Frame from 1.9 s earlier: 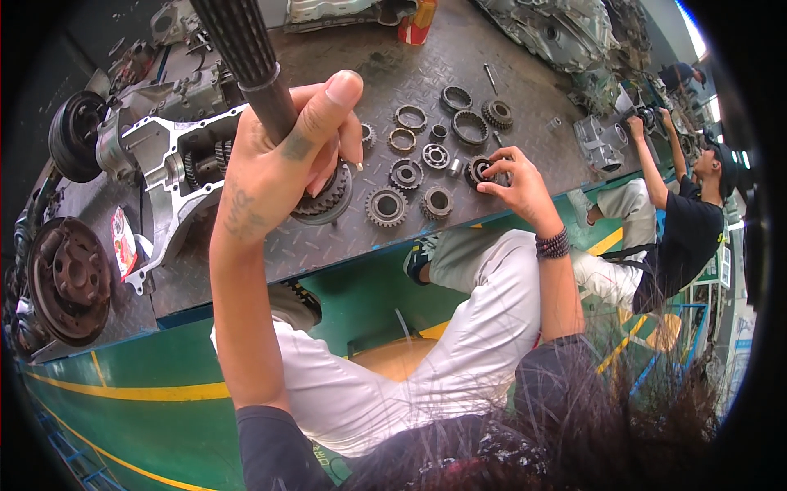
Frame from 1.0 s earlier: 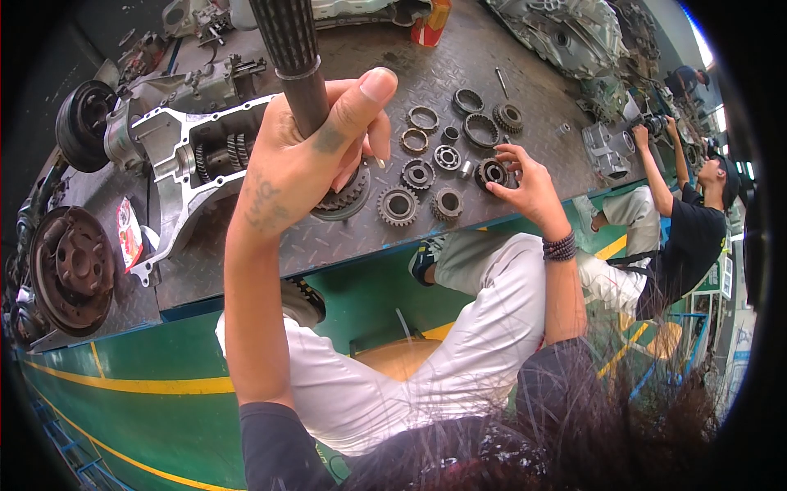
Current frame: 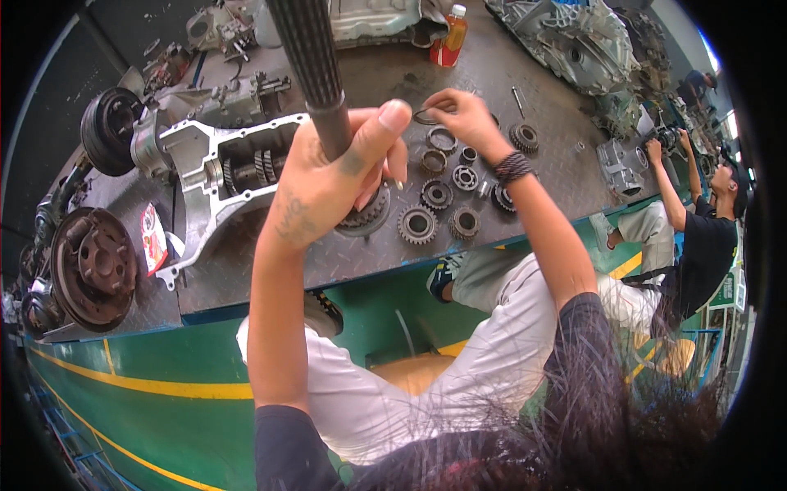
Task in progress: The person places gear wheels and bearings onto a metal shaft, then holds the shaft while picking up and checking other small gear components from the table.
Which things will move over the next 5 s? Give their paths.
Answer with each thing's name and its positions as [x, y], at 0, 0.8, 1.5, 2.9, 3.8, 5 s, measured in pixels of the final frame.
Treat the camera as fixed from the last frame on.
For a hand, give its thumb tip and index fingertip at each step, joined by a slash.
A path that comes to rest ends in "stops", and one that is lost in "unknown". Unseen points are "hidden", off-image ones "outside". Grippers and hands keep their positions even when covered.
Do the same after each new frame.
long splined shaft with gear: [332, 128] [315, 128] [292, 123] [281, 120] [287, 119] [312, 117]
thin brass ring: [427, 117] [411, 120] stops
thin steel ring: [443, 140] [443, 135] [492, 129] hidden hidden [462, 128]
left hand: [397, 106]/[390, 174] [391, 103]/[386, 174] [364, 93]/[369, 162] [338, 84]/[350, 157] [348, 83]/[359, 155] [379, 92]/[380, 158]
right hand: [430, 114]/[430, 108] [450, 145]/[450, 125] [490, 127]/[483, 123] [505, 210]/[506, 170] [510, 207]/[503, 172] [467, 190]/[458, 163]

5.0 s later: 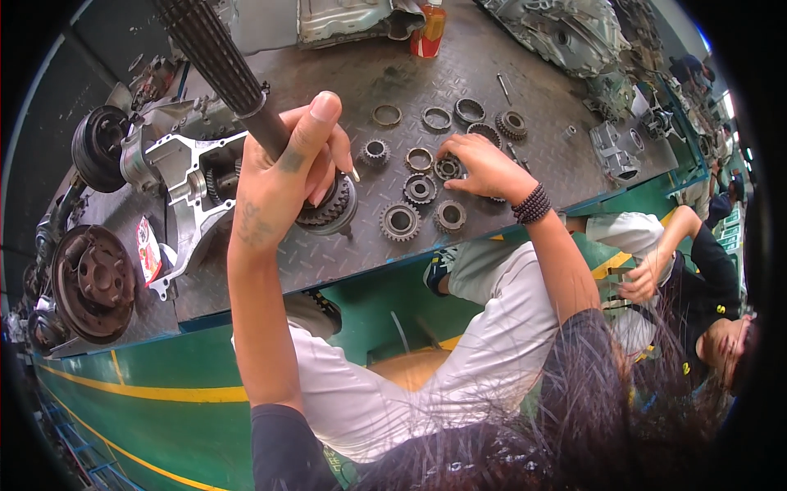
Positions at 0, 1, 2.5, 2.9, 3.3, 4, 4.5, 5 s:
long splined shaft with gear: [267, 129] [251, 129] [260, 130] [259, 132] [265, 136] [260, 136] [272, 115] [291, 104]
synchronizer hub assembly with brass ring: [331, 209] [326, 208] [326, 212] [322, 214] [332, 215] [334, 210] [339, 203] [348, 201]
silver ball bearing: [449, 167] [436, 144] stops
small dark sleeve bushing: hidden [469, 120] [460, 158] stops
large steel gear wheel: [400, 221] [400, 221] [395, 218] [398, 165] [369, 199] [374, 204] stops
left hand: [328, 96]/[341, 161] [304, 93]/[326, 160] [321, 85]/[321, 170] [319, 92]/[335, 163] [325, 98]/[340, 165] [319, 105]/[334, 170] [324, 92]/[339, 149] [338, 79]/[350, 138]
right hand: [452, 183]/[440, 156] [479, 104]/[456, 112] [410, 242]/[375, 204] [412, 179]/[393, 134] [366, 224]/[360, 182] [368, 162]/[356, 138] [465, 106]/[464, 100] [371, 265]/[377, 198]

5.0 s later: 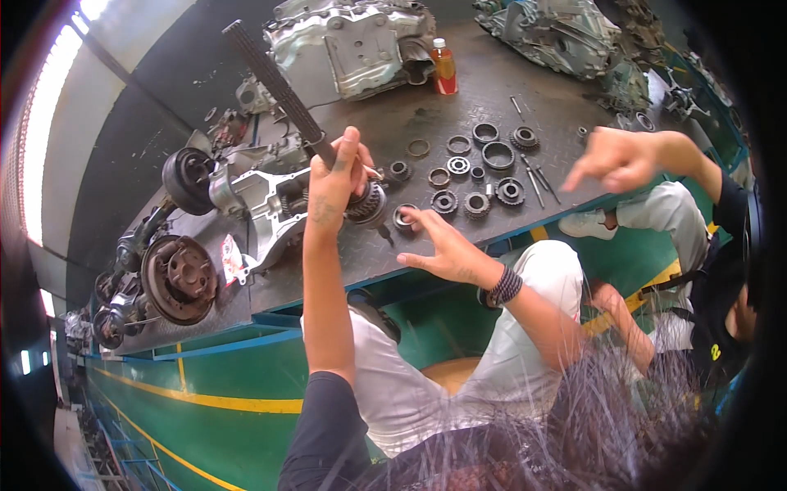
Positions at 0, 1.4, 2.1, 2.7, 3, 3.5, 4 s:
long splined shaft with gear: [323, 147] [298, 159] [305, 166] [320, 170] [317, 179] [300, 176] [290, 189]
synchronizer hub assembly with brass ring: [366, 205] [361, 207] [355, 208] [365, 208] [359, 210] [355, 209] [350, 216]
left hand: [347, 130]/[366, 165] [331, 146]/[342, 168] [344, 160]/[344, 150] [281, 247]/[250, 223] [272, 249]/[244, 227] [313, 207]/[301, 169] [328, 195]/[336, 185]
right hand: [399, 260]/[403, 211] [345, 236]/[342, 206] [335, 231]/[334, 191] [344, 233]/[342, 204] [340, 235]/[340, 202] [338, 235]/[334, 197] [331, 234]/[324, 186]

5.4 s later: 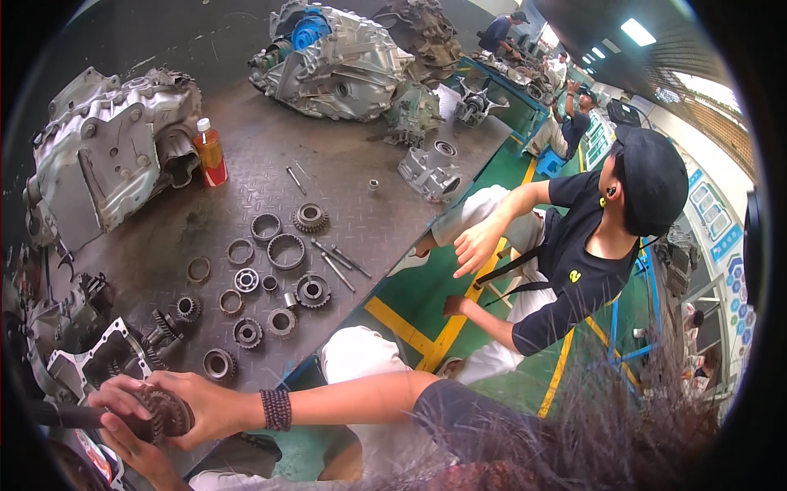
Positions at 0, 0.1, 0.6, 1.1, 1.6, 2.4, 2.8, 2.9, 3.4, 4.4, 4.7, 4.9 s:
long splined shaft with gear: [76, 417] [76, 401] [66, 400] [82, 445] [109, 445] [114, 427] [117, 415] [118, 412] [93, 383] [102, 421] stops
synchronizer hub assembly with brass ring: [172, 412] [174, 414] [173, 416] [168, 412] [168, 403] [167, 412] [168, 413] [169, 412] [178, 400] [177, 393] stops
left hand: [110, 415]/[131, 409] [105, 403]/[127, 403] [85, 404]/[112, 402] [62, 429]/[78, 427] [124, 435]/[141, 433] [138, 419]/[143, 408] [139, 410]/[147, 400] [140, 406]/[149, 396] [140, 399]/[149, 397] [122, 413]/[132, 408] [124, 415]/[134, 411] [122, 416]/[132, 405]
right hand: [173, 446]/[141, 390] [178, 447]/[147, 394] [179, 446]/[151, 404] [175, 440]/[146, 403] [174, 432]/[147, 393] [175, 440]/[149, 405] [177, 440]/[151, 404] [177, 439]/[152, 404] [180, 430]/[151, 393] [178, 421]/[155, 384] unknown

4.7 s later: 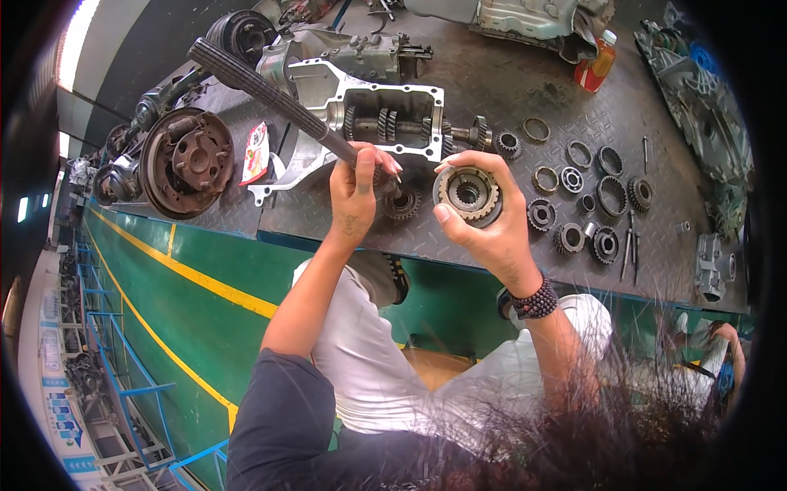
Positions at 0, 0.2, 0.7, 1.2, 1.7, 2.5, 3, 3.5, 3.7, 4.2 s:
long splined shaft with gear: [330, 137] [332, 138] [349, 146] [355, 151] [341, 142] [323, 131] [322, 127] [308, 133] stops
synchronizer hub assembly with brass ring: [470, 193] [471, 193] [467, 190] [462, 194] [464, 187] [448, 180] [451, 182] [442, 181] [447, 184] [448, 186]
left hand: [367, 153]/[377, 160] [364, 151]/[381, 154] [384, 163]/[398, 161] [401, 181]/[402, 176] [392, 179]/[402, 168] [385, 178]/[395, 169] [391, 176]/[400, 168] [383, 175]/[393, 169] [381, 175]/[392, 169] [375, 174]/[386, 168]

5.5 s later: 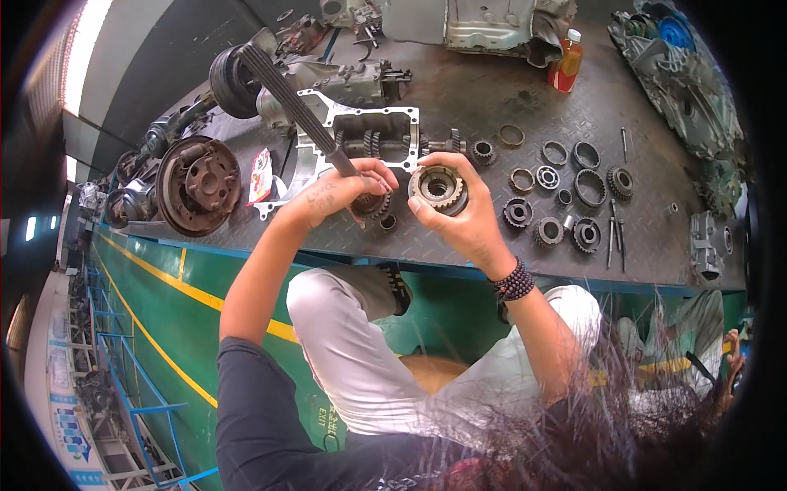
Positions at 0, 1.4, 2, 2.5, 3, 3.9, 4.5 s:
long splined shaft with gear: [330, 147] [349, 166] [333, 175] [259, 116] [365, 102] [366, 111] [376, 94]
synchronizer hub assembly with brass ring: [438, 189] [438, 190] [436, 194] [427, 196] [430, 204] [433, 196] [430, 193]
left hand: [383, 191]/[393, 189] [392, 207]/[406, 197] [379, 212]/[394, 212] [357, 158]/[379, 161] [432, 163]/[443, 169] [452, 125]/[457, 142] [295, 32]/[363, 101]
right hand: [412, 204]/[423, 167] [414, 204]/[423, 166] [410, 211]/[422, 169] [403, 213]/[415, 171] [401, 215]/[416, 169] [399, 210]/[417, 166] [399, 208]/[418, 162]

